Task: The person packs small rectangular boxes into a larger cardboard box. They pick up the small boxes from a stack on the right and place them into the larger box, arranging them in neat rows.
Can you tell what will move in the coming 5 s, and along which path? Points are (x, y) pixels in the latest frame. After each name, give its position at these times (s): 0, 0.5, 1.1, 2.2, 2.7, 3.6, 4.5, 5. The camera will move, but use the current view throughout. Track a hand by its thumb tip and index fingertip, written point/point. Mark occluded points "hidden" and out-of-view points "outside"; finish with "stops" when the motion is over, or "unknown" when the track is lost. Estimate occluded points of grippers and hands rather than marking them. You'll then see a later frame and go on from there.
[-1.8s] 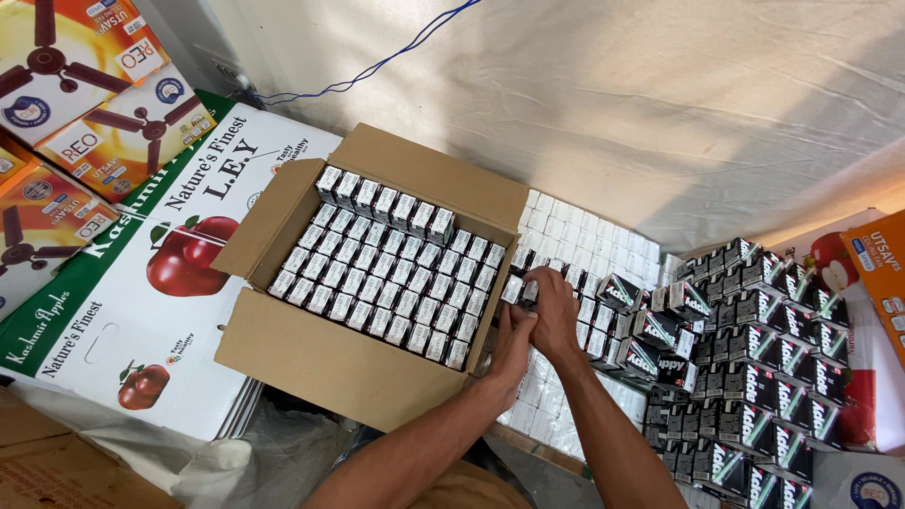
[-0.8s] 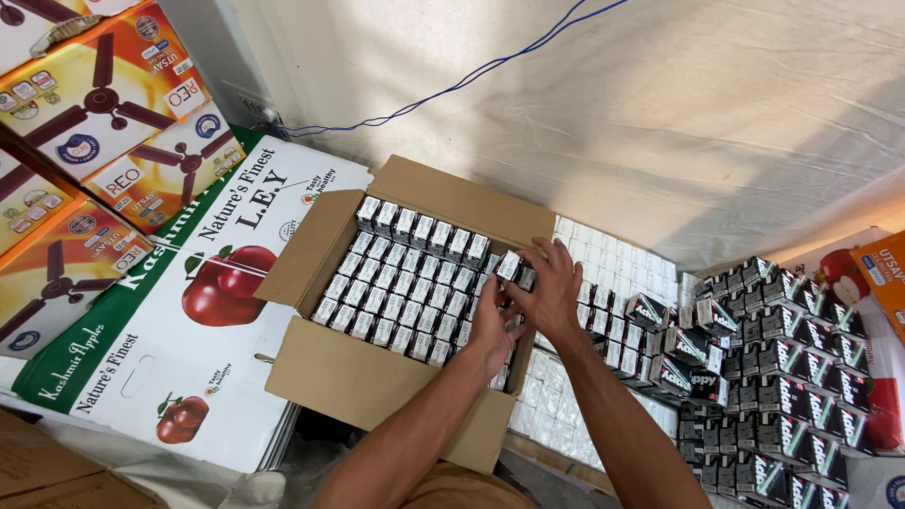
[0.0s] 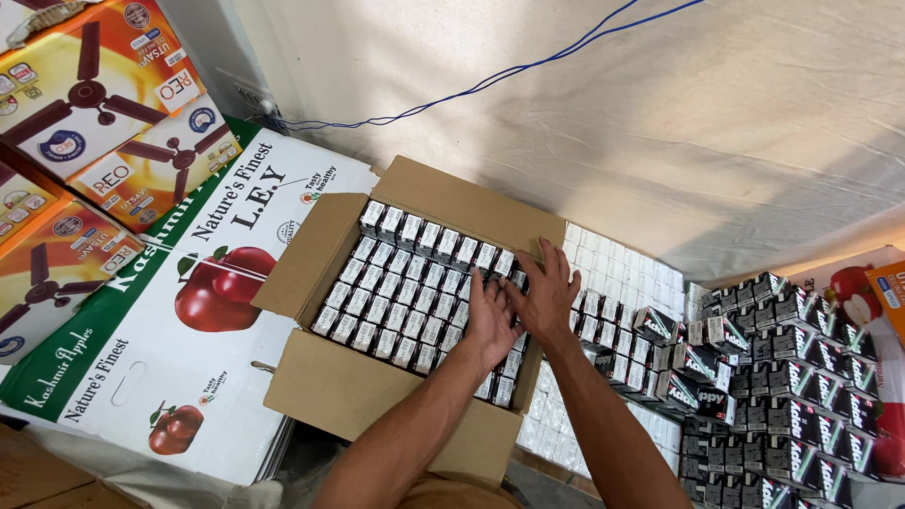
small black and white box: hidden hidden hidden (574, 328) (595, 320) (532, 283) (525, 274) (528, 277)
left hand: (472, 266)/(492, 284) (466, 264)/(489, 282) (499, 302)/(504, 302) (564, 320)/(556, 333) (579, 322)/(585, 326) (489, 285)/(511, 295) (484, 278)/(505, 282) (504, 292)/(515, 294)
right hand: (504, 282)/(516, 256) (503, 284)/(513, 281) (514, 292)/(521, 303) (564, 343)/(579, 317) (586, 336)/(618, 320) (532, 301)/(536, 267) (522, 293)/(538, 266) (537, 300)/(551, 275)

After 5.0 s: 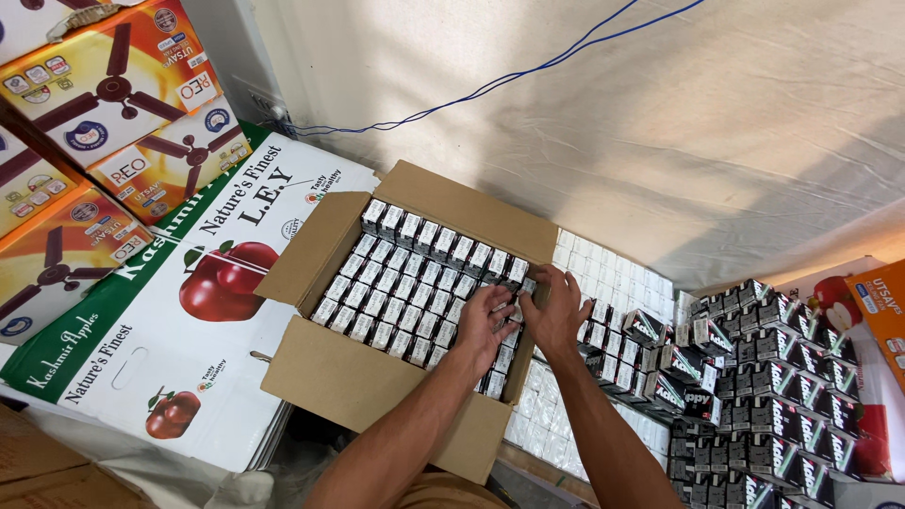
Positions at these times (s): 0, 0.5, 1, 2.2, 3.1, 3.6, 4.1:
small black and white box: hidden hidden (584, 333) (567, 281) (537, 281) stops
left hand: (493, 284)/(505, 288) (564, 311)/(579, 305) (577, 327)/(564, 331) (548, 284)/(558, 284) (506, 273)/(512, 284) (506, 280)/(514, 286) (537, 293)/(557, 298)
right hand: (526, 294)/(539, 271) (611, 315)/(622, 298) (572, 347)/(587, 326) (558, 299)/(579, 267) (534, 296)/(539, 267) (534, 296)/(538, 265) (585, 306)/(588, 288)

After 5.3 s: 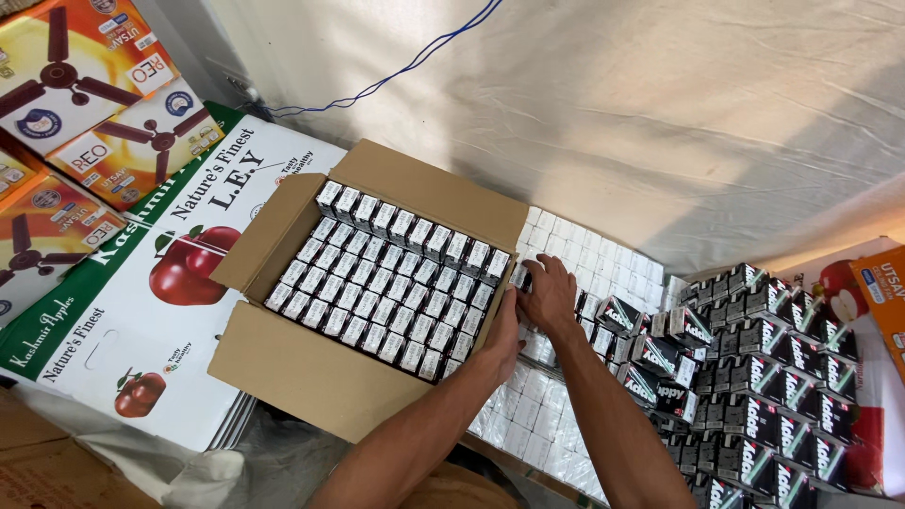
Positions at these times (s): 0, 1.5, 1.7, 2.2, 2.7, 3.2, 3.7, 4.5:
small black and white box: (520, 277) (392, 281) (355, 262) (316, 217) stops
left hand: (513, 279)/(513, 293) (382, 279)/(376, 267) (334, 258)/(350, 264) (275, 215)/(308, 225) (293, 227)/(317, 233) (397, 266)/(413, 255) (527, 294)/(528, 291) (530, 275)/(519, 285)
right hand: (516, 289)/(525, 262) (379, 306)/(396, 266) (345, 281)/(357, 245) (308, 241)/(320, 228) (321, 256)/(326, 243) (411, 295)/(416, 274) (546, 297)/(552, 283) (535, 294)/(546, 266)

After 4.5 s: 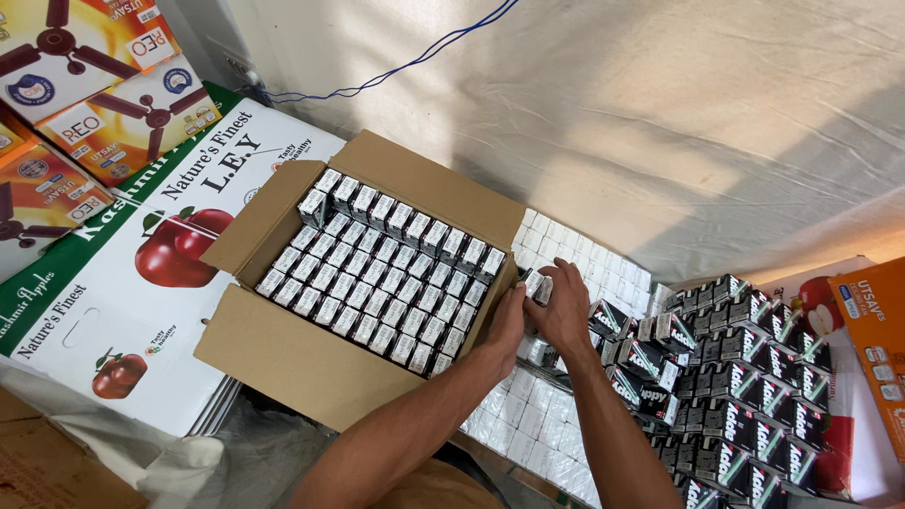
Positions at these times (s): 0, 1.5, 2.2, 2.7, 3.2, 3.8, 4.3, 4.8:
small black and white box: (537, 287) (325, 218) (331, 213) stops
small black and white box: hidden hidden hidden hidden (541, 310) (548, 286) (524, 275) (426, 270)
left hand: (524, 278)/(512, 287) (278, 209)/(322, 229) (291, 216)/(330, 232) (418, 260)/(439, 256) (532, 299)/(531, 305) (534, 282)/(538, 293) (504, 258)/(523, 271) (409, 263)/(417, 259)
right hand: (527, 297)/(539, 269) (325, 231)/(346, 199) (351, 250)/(354, 236) (438, 279)/(441, 264) (550, 310)/(554, 293) (538, 295)/(552, 263) (520, 301)/(554, 258) (430, 256)/(437, 264)

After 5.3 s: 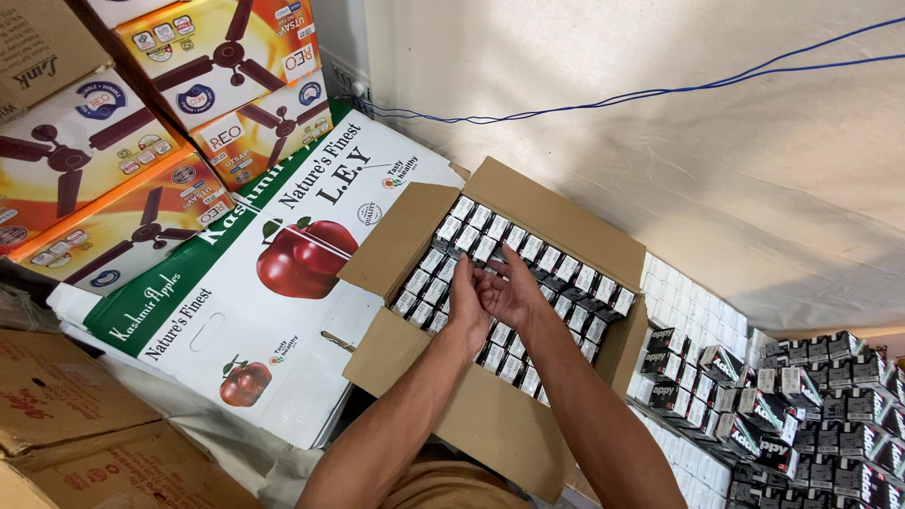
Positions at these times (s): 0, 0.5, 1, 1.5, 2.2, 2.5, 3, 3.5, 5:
small black and white box: hidden hidden hidden hidden (671, 367) (670, 366) (694, 354) (587, 319) (498, 259)
left hand: (466, 255)/(481, 264) (458, 254)/(473, 262) (528, 290)/(537, 286) (655, 362)/(658, 357) (674, 361)/(656, 368) (669, 360)/(655, 369) (721, 375)/(694, 350) (608, 313)/(585, 291) (495, 266)/(499, 268)
right hand: (502, 251)/(492, 266) (495, 260)/(489, 263) (582, 289)/(575, 280) (694, 381)/(689, 372) (673, 385)/(683, 357) (672, 385)/(687, 361) (690, 368)/(729, 360) (597, 351)/(629, 309) (501, 294)/(504, 269)

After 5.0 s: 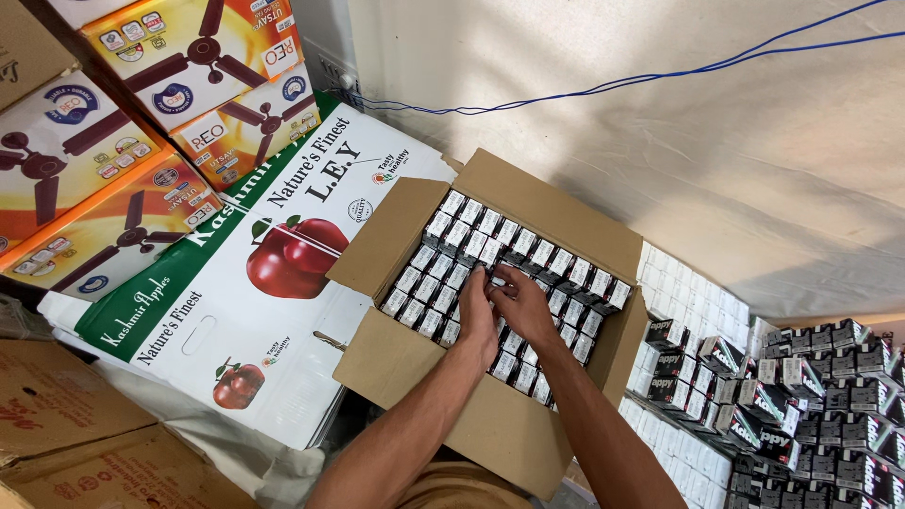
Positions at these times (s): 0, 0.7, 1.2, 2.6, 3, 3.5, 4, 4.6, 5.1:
small black and white box: hidden hidden hidden (653, 338) (554, 301) (510, 267) stops
left hand: (485, 263)/(490, 264) (573, 319)/(589, 318) (665, 380)/(666, 373) (652, 340)/(644, 355) (547, 308)/(550, 315) (494, 268)/(497, 277) (505, 284)/(511, 293) (555, 307)/(559, 312) (660, 373)/(666, 372)
right hand: (492, 290)/(497, 264) (591, 353)/(587, 331) (665, 416)/(669, 401) (651, 366)/(684, 331) (557, 325)/(565, 288) (522, 286)/(523, 257) (514, 297)/(521, 287) (576, 319)/(580, 317) (666, 391)/(653, 378)

